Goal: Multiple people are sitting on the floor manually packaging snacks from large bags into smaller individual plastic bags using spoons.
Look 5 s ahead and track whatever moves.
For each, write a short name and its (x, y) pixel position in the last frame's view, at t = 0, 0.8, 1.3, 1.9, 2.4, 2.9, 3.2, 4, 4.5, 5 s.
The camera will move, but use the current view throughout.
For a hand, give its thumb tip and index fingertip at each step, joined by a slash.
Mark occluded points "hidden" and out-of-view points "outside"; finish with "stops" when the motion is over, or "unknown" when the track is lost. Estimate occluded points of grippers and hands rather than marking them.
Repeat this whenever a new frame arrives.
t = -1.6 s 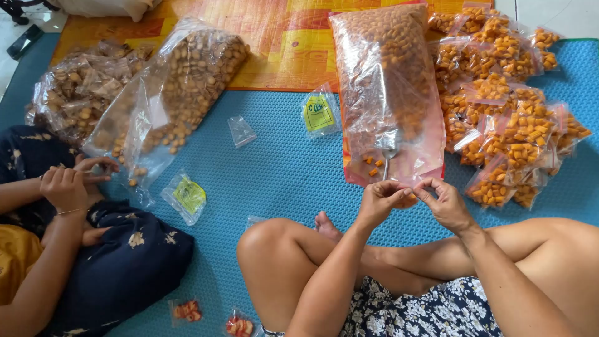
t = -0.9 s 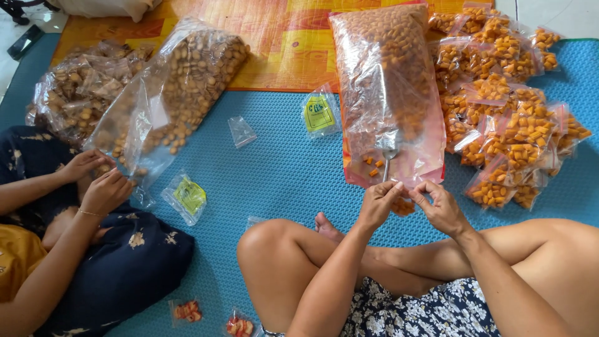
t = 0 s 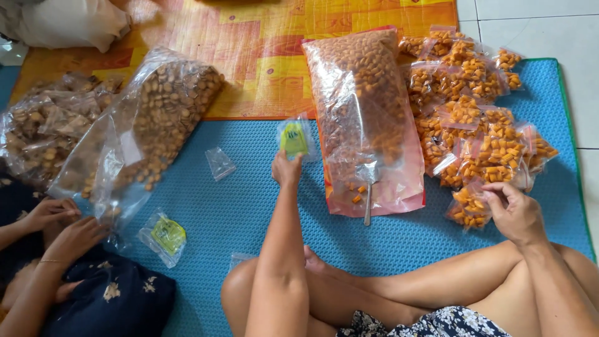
small zip bag of orange snacks: (471, 199) (463, 207) (471, 181) (457, 148) stops
plastic pack with yellow-green label: (295, 139) (241, 109) (242, 206) stops
small clear zip bag: (220, 163) (220, 163) (220, 163) (215, 170) (190, 120) (252, 212) (426, 270) (409, 259) (399, 252) (399, 245)
left hand: (300, 154)/(285, 151) (268, 168)/(256, 142) (224, 184)/(216, 179) (61, 224)/(74, 232) (58, 227)/(72, 232) (327, 203)/(292, 193) (404, 289)/(421, 259) (393, 245)/(386, 242) (378, 225)/(374, 222) (392, 252)/(371, 206)
right hand: (487, 196)/(487, 187) (478, 203)/(478, 196) (495, 191)/(497, 177) (491, 192)/(508, 168) (483, 197)/(505, 171) (463, 208)/(476, 178) (422, 240)/(412, 219) (398, 247)/(402, 232) (408, 240)/(406, 228) (409, 235)/(409, 218)

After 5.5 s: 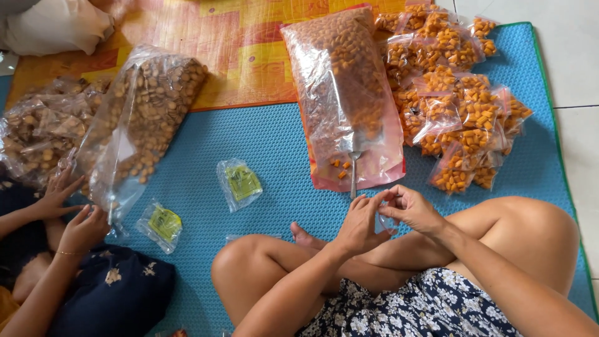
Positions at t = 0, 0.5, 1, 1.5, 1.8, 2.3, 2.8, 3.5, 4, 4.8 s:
small clear zip bag: (385, 219) (383, 212) (382, 217) (376, 214) (364, 205) (367, 202) (341, 193) (295, 162) (330, 174) (340, 182)
metal spoon: (355, 157) (355, 157) (355, 157) (355, 157) (355, 157) (355, 157) (358, 159) (364, 149) (350, 157) (363, 178)
left hand: (393, 234)/(386, 189) (378, 222)/(383, 199) (382, 236)/(377, 196) (390, 224)/(375, 201) (384, 213)/(366, 200) (384, 213)/(367, 202) (356, 189)/(350, 179) (317, 157)/(299, 147) (350, 193)/(333, 169) (361, 195)/(340, 167)
right hand: (379, 210)/(383, 198) (386, 206)/(387, 191) (384, 212)/(378, 195) (390, 200)/(389, 170) (495, 57)/(507, 16) (453, 116)/(439, 102) (359, 181)/(369, 181) (373, 157)/(378, 160) (355, 164)/(352, 165) (399, 179)/(391, 178)

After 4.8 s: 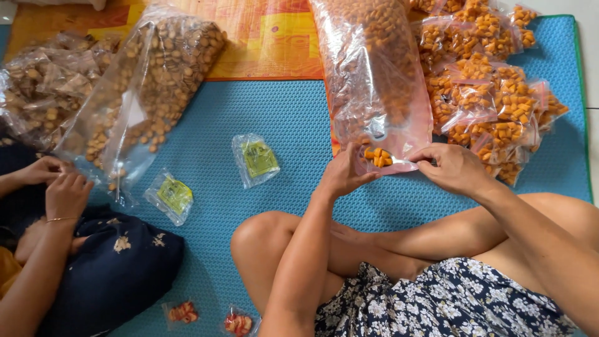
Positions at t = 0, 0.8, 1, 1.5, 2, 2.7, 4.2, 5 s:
small clear zip bag: (362, 163) (352, 149) (340, 148) (341, 147) (359, 155) (370, 159) (359, 153) (364, 156)
metal spoon: (389, 160) (410, 147) (393, 165) (364, 143) (386, 151) (388, 153) (387, 151) (382, 145)
left hand: (383, 177)/(363, 148) (371, 151)/(354, 141) (352, 135)/(340, 131) (360, 140)/(344, 133) (378, 164)/(359, 145) (390, 171)/(369, 145) (379, 160)/(358, 142) (386, 162)/(365, 142)
right hand: (422, 165)/(412, 163) (434, 156)/(429, 154) (411, 170)/(410, 173) (370, 144)/(382, 150) (409, 161)/(405, 156) (409, 150)/(413, 152) (412, 163)/(400, 154) (411, 148)/(407, 148)

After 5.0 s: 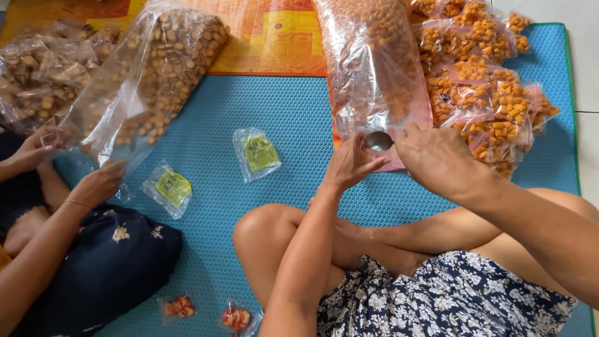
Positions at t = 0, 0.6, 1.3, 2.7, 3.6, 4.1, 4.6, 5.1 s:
small clear zip bag: (365, 154) (357, 152) (389, 170) (396, 180) (399, 178) (398, 179) (403, 176) (401, 169)
metal spoon: (385, 141) (388, 131) (393, 130) stops
left hand: (387, 160)/(366, 140) (349, 130)/(357, 126) (410, 164)/(382, 164) (403, 171)/(400, 171) (407, 175)/(404, 175) (406, 173)/(405, 176) (400, 173)/(386, 154) (400, 181)/(391, 174)
right hand: (413, 146)/(408, 147) (401, 153)/(400, 134) (392, 184)/(397, 181) (413, 180)/(415, 170) (407, 177)/(409, 178) (411, 176)/(416, 176) (404, 180)/(401, 167) (403, 181)/(403, 165)

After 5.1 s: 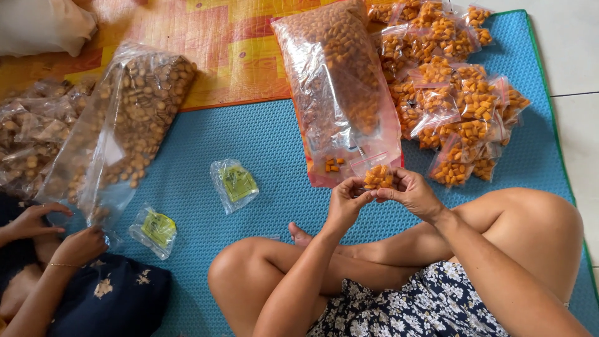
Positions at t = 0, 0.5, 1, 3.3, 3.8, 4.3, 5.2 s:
small clear zip bag: (378, 179) (375, 187) (386, 181) (476, 103) stops
left hand: (377, 192)/(369, 185) (368, 183)/(365, 175) (377, 189)/(372, 177) (361, 238)/(356, 237) (357, 247)/(357, 244) (357, 246)/(357, 243) (365, 244)/(352, 243)
right hand: (378, 192)/(377, 176) (376, 197)/(373, 180) (391, 177)/(388, 171) unknown

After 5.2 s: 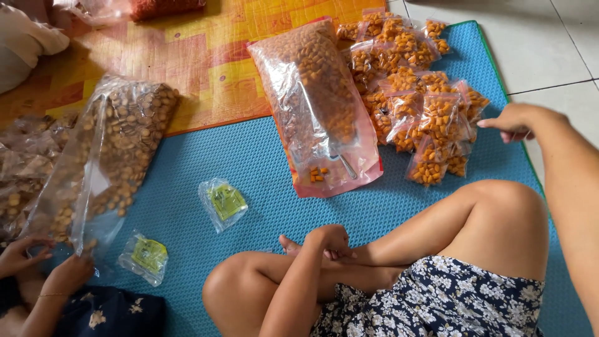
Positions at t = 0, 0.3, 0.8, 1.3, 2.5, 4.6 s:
left hand: (353, 257)/(340, 258) (355, 254)/(339, 258) (354, 253)/(338, 258) (355, 252)/(337, 257) (348, 262)/(340, 237) (365, 246)/(362, 236)
right hand: (483, 126)/(509, 140) (468, 155)/(480, 175) (469, 160)/(471, 161) (464, 164)/(470, 170) (554, 154)/(551, 132) unknown

